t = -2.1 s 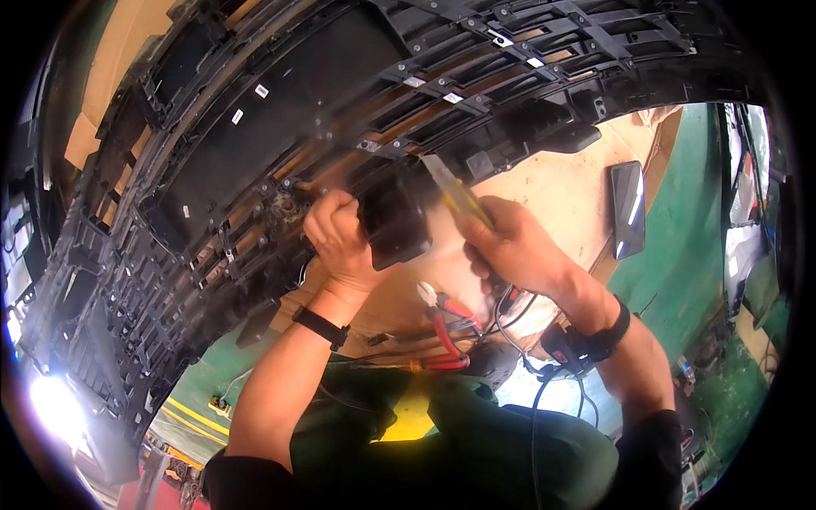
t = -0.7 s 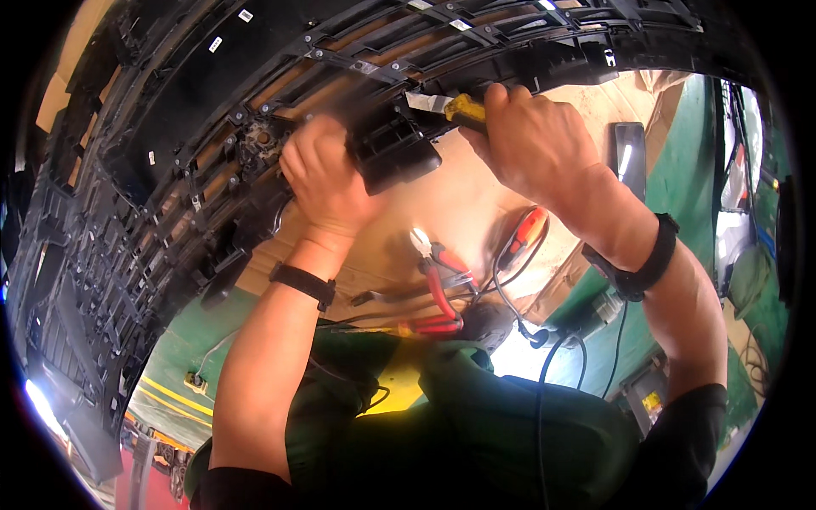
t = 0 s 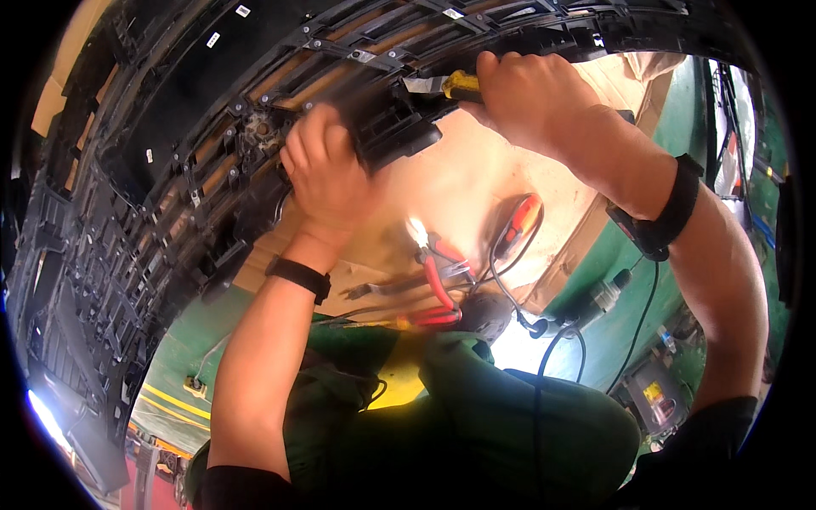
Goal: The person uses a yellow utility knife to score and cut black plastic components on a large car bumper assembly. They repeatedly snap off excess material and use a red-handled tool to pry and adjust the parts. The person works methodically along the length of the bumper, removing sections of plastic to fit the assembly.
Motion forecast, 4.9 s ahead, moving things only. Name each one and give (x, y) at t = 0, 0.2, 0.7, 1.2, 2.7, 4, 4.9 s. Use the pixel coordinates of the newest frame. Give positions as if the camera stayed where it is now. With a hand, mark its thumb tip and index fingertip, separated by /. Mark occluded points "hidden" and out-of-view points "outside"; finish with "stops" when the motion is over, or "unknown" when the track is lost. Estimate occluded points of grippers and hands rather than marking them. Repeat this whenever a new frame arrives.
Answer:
yellow utility knife: (462, 87) (466, 96) (483, 108) (440, 151) (436, 144) (456, 132) (438, 141)
left hand: (372, 147)/(347, 132) (370, 147)/(347, 133) (372, 146)/(347, 135) (372, 147)/(351, 130) stops
right hand: (470, 101)/(497, 79) (467, 109)/(501, 90) (483, 124)/(498, 129) (456, 120)/(421, 154) (445, 110)/(422, 152) (458, 104)/(443, 148) (450, 110)/(421, 152)

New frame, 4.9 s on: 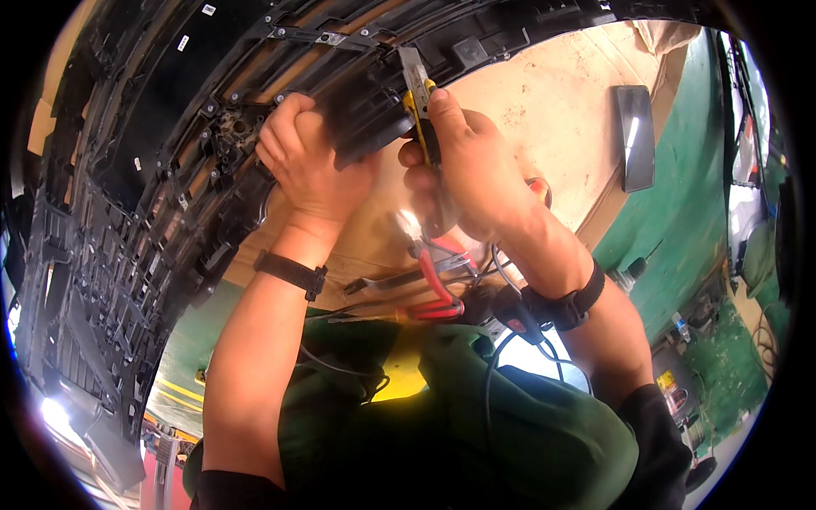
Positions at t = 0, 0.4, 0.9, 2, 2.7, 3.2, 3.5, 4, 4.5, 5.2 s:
yellow utility knife: (425, 122) (421, 127) (420, 126) (437, 121) (424, 140) (418, 129) (429, 127) (445, 117) (451, 113) (447, 83)
right hand: (436, 87)/(407, 136) (434, 91)/(402, 139) (432, 91)/(400, 134) (443, 80)/(428, 144) (440, 100)/(406, 147) (429, 94)/(398, 137) (433, 85)/(413, 137) (445, 80)/(432, 132) (459, 78)/(445, 129) (449, 100)/(479, 82)

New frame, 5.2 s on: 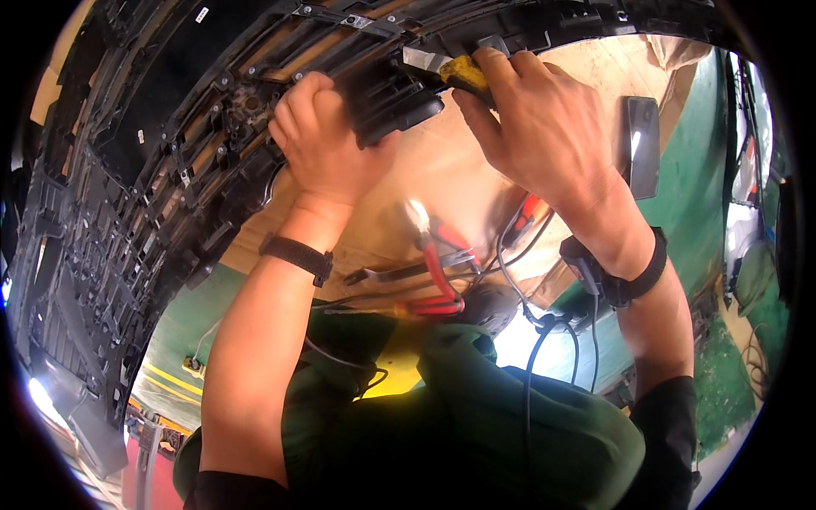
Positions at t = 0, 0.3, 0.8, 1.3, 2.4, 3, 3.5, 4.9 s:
yellow utility knife: (469, 76) (456, 82) (461, 78) (475, 67) (467, 72) (512, 175) stops
red-handled cutting pliers: (437, 247) (437, 247) (437, 247) (437, 247) (437, 247) (420, 237) (584, 189) (486, 85)
left hand: (372, 117)/(346, 96) (374, 118)/(348, 93) (378, 117)/(345, 95) (379, 117)/(348, 99) (375, 118)/(346, 96) (374, 113)/(344, 95) (382, 116)/(348, 100) (395, 121)/(361, 96)
right hand: (469, 94)/(499, 80) (467, 99)/(469, 64) (468, 89)/(464, 59) (475, 73)/(467, 47) (478, 82)/(471, 42) (421, 256)/(438, 223) (603, 193)/(511, 106) (527, 122)/(529, 130)

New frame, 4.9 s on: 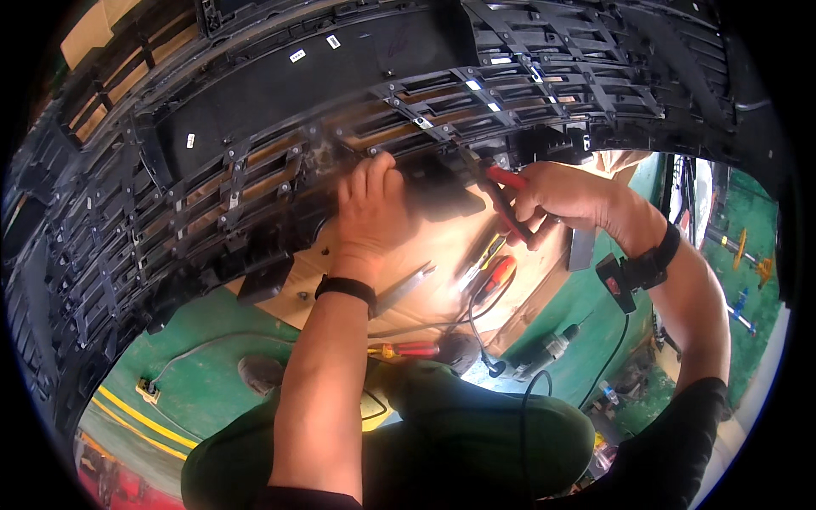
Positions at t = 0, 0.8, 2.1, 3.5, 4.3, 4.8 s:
red-handled cutting pliers: (498, 193) (492, 183) (494, 174) (548, 273) (523, 278) (527, 280)
left hand: (411, 198)/(395, 174) (415, 204)/(403, 178) (415, 203)/(400, 176) (406, 190)/(388, 170) (422, 191)/(415, 160) (422, 201)/(421, 173)
right hand: (516, 217)/(515, 222) (518, 200)/(514, 212) (509, 186)/(524, 179) (536, 292)/(538, 272) (508, 288)/(528, 273) (513, 271)/(521, 255)

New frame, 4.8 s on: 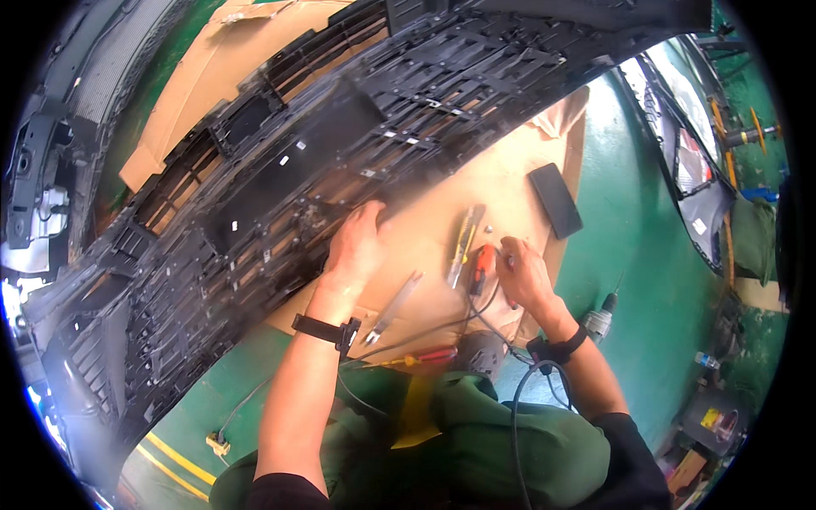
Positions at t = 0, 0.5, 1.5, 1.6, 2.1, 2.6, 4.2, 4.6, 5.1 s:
left hand: (383, 223)/(377, 206) (382, 272)/(360, 252) (304, 289)/(294, 266) (298, 291)/(291, 273) (306, 304)/(304, 290) (298, 293)/(300, 283) (395, 285)/(385, 259) (393, 291)/(390, 269) (380, 284)/(380, 267)
right hand: (499, 260)/(503, 244) (487, 256)/(490, 235) (486, 262)/(490, 236) (490, 260)/(494, 236) (490, 262)/(493, 239) (484, 259)/(481, 235) unknown

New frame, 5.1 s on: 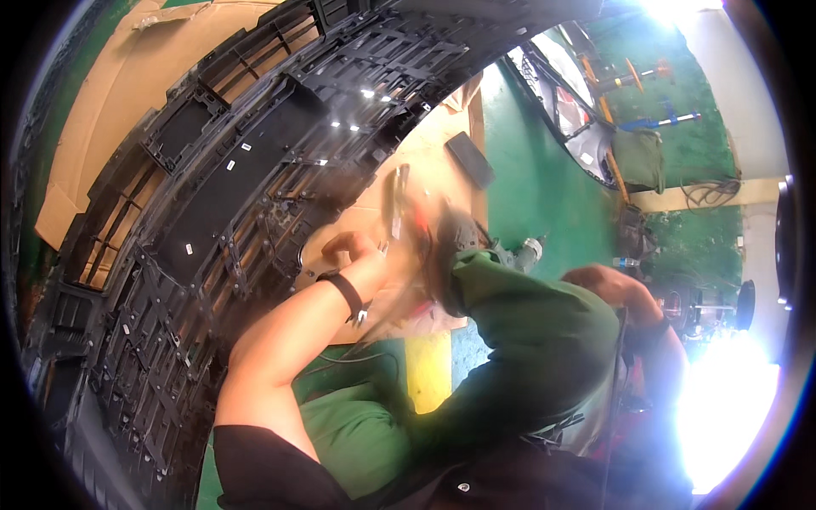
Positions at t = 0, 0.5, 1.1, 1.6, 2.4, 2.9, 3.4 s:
yellow utility knife: (399, 200) (399, 200) (435, 153) (464, 115) (458, 115) (463, 114) (460, 133)
left hand: (347, 269)/(342, 254) (351, 286)/(342, 277) (383, 250)/(374, 246) (375, 235)/(372, 231) stops
right hand: (570, 295)/(560, 289) (421, 198)/(409, 193) (422, 206)/(407, 200) (466, 123)/(453, 123) (458, 132)/(452, 131) (460, 132)/(452, 138) (454, 152)/(446, 158)

